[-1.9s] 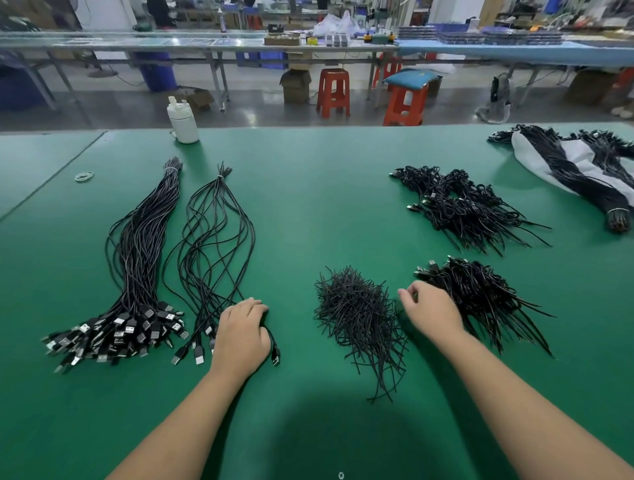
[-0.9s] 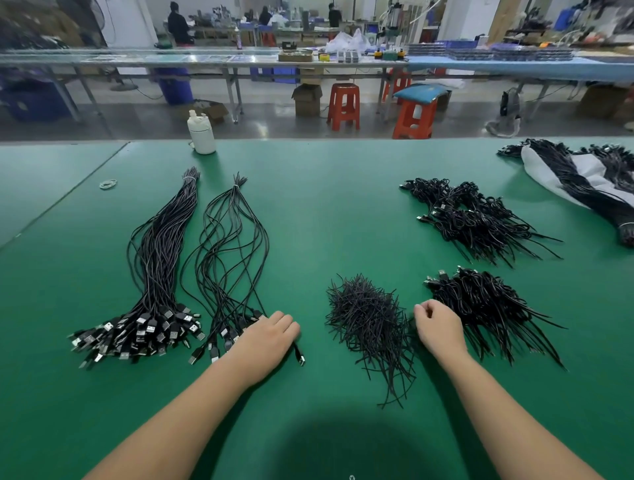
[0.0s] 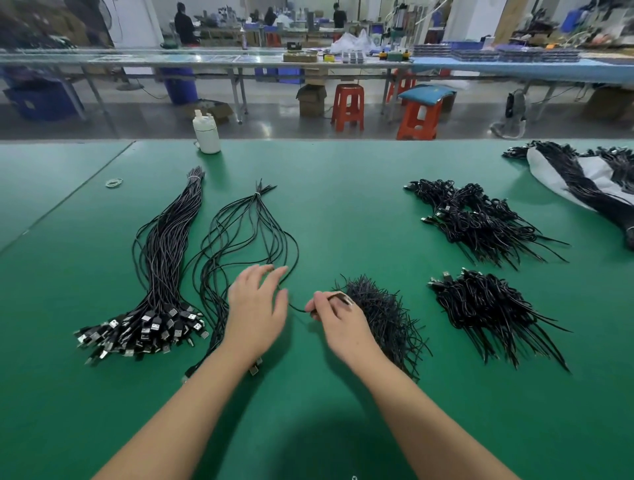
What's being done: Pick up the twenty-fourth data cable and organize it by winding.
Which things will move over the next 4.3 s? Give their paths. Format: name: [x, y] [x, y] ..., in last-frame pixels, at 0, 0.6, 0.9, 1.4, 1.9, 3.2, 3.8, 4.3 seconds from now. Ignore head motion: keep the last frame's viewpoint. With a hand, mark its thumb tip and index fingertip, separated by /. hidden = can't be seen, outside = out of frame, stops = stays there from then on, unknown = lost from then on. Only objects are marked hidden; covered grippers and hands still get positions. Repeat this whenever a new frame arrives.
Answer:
black USB data cable: [295, 308] [287, 308] [281, 313] [306, 347] [314, 347] [294, 307] [323, 322] [307, 323]
left hand: [283, 289]/[285, 267] [264, 298]/[260, 278] [263, 298]/[259, 278] [278, 281]/[283, 271] [330, 269]/[358, 269] [280, 266]/[306, 270] [309, 307]/[320, 323] [314, 312]/[328, 338]
right hand: [315, 295]/[306, 314] [302, 348]/[290, 358] [306, 344]/[299, 385] [339, 283]/[324, 305] [329, 289]/[322, 315] [321, 328]/[330, 353] [328, 320]/[336, 341] [338, 309]/[339, 332]

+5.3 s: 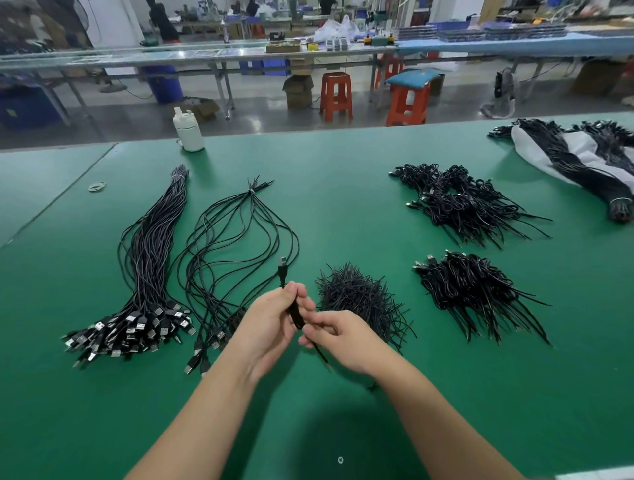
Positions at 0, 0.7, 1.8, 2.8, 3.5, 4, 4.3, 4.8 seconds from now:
black USB data cable: [295, 313] [303, 323] [308, 314] [379, 285] [372, 290] [332, 302] [333, 305] [325, 325]
thin black twist tie: hidden hidden hidden [324, 319] [315, 322] [329, 310] [333, 308] [324, 323]
left hand: [297, 283]/[307, 293] [311, 306]/[324, 326] [304, 302]/[296, 302] [321, 316]/[317, 322] [304, 320]/[308, 320] [322, 313]/[325, 316] stops
right hand: [304, 330]/[298, 332] [293, 343]/[302, 325] [310, 324]/[311, 322] [377, 288]/[374, 300] [376, 296]/[371, 315] [334, 307]/[324, 309] [333, 311]/[336, 326] [321, 330]/[328, 340]

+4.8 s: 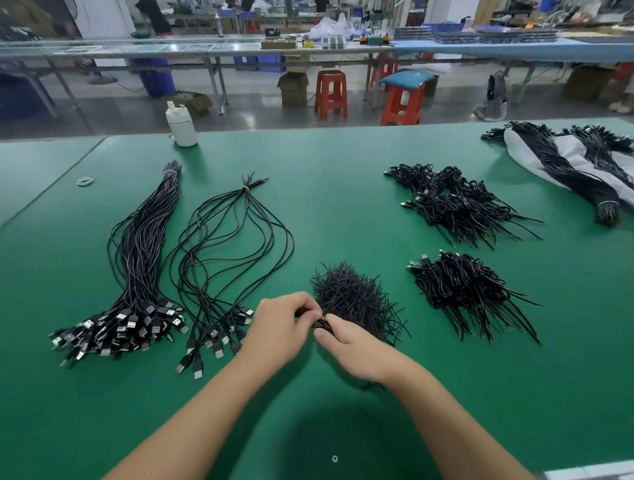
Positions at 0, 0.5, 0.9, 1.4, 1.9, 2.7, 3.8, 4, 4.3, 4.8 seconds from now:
black USB data cable: [320, 324] [312, 329] [316, 332] [316, 336] [313, 315] [318, 302] [328, 309] [336, 317] [398, 280] [447, 260]
thin black twist tie: [319, 322] hidden hidden hidden [307, 307] [313, 302] [324, 304] [332, 303] hidden hidden
left hand: [318, 311]/[320, 316] [318, 321]/[313, 324] [327, 312]/[319, 328] [309, 328]/[309, 331] [309, 314]/[305, 314] [307, 305]/[303, 309] [315, 305]/[314, 307] [309, 311]/[319, 309] [303, 317]/[302, 303] [277, 324]/[278, 318]
right hand: [316, 329]/[323, 339] [315, 332]/[326, 334] [315, 325]/[327, 332] [314, 335]/[325, 329] [322, 309]/[309, 296] [319, 299]/[318, 307] [325, 300]/[324, 316] [328, 300]/[329, 321] [387, 270]/[397, 286] [434, 261]/[456, 260]

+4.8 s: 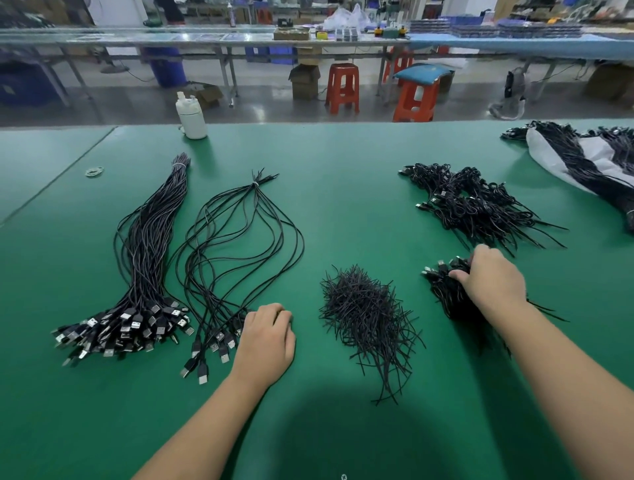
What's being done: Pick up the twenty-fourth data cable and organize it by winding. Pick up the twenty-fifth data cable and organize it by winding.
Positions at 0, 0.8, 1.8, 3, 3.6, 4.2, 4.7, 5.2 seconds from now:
black USB data cable: hidden [295, 254] [315, 302] [291, 265] [282, 267] [292, 291] [294, 289] [273, 315]
left hand: [286, 329]/[287, 323] [247, 303]/[236, 305] [293, 353]/[295, 360] [286, 253]/[293, 253] [284, 253]/[314, 256] [285, 307]/[286, 338] [290, 278]/[311, 281] [268, 279]/[288, 306]
right hand: [453, 269]/[478, 269] [397, 296]/[410, 301] [400, 298]/[392, 289] [292, 270]/[278, 280] [285, 277]/[274, 302] [307, 276]/[308, 295] [300, 286]/[299, 311] [302, 298]/[304, 320]

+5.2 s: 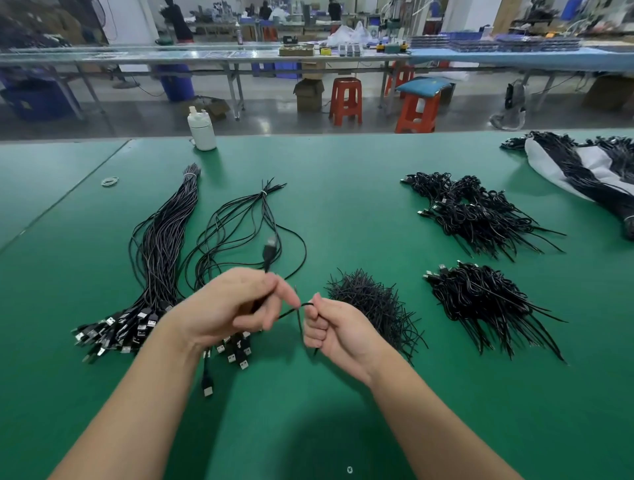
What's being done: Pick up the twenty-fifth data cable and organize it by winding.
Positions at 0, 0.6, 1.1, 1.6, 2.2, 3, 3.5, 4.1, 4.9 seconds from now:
black USB data cable: [282, 313] [264, 287] [291, 295] [295, 300] [322, 294] [320, 299] [348, 297] [405, 303] [387, 305]
left hand: [279, 276]/[297, 301] [250, 247]/[274, 247] [288, 303]/[298, 320] [292, 267]/[306, 277] [317, 271]/[335, 289] [324, 290]/[322, 299] [362, 293]/[352, 299] [361, 345]/[351, 341] [316, 359]/[314, 360]
right hand: [309, 296]/[312, 316] [289, 304]/[291, 328] [311, 281]/[311, 305] [310, 312]/[297, 309] [308, 305]/[311, 279] [317, 312]/[316, 304] [356, 308]/[349, 310] [406, 307]/[405, 329] [388, 306]/[381, 325]

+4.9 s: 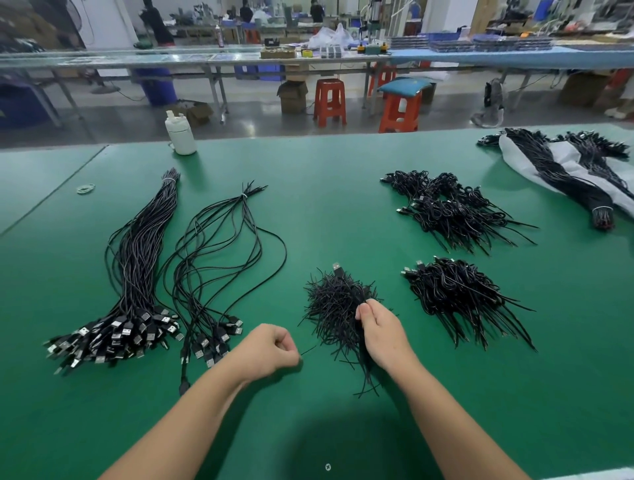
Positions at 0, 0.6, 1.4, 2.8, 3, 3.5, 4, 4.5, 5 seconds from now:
black USB data cable: [363, 302] [338, 287] [321, 295] [313, 324] [311, 331] [301, 329] [310, 309] [311, 308] [319, 312]
thin black twist tie: [308, 350] [317, 321] [320, 301] hidden hidden [298, 321] [307, 307] [305, 304] hidden
left hand: [294, 359]/[292, 360] [311, 331]/[309, 332] [303, 304]/[309, 299] [315, 327]/[312, 328] [306, 328]/[308, 330] [299, 327]/[297, 325] [303, 310]/[301, 314] [299, 307]/[295, 307] [308, 307]/[302, 313]
right hand: [363, 303]/[357, 322] [337, 292]/[327, 309] [321, 297]/[328, 316] [321, 332]/[319, 333] [309, 332]/[318, 336] [311, 330]/[303, 316] [312, 301]/[315, 292] [318, 315]/[304, 297] [315, 300]/[311, 289]

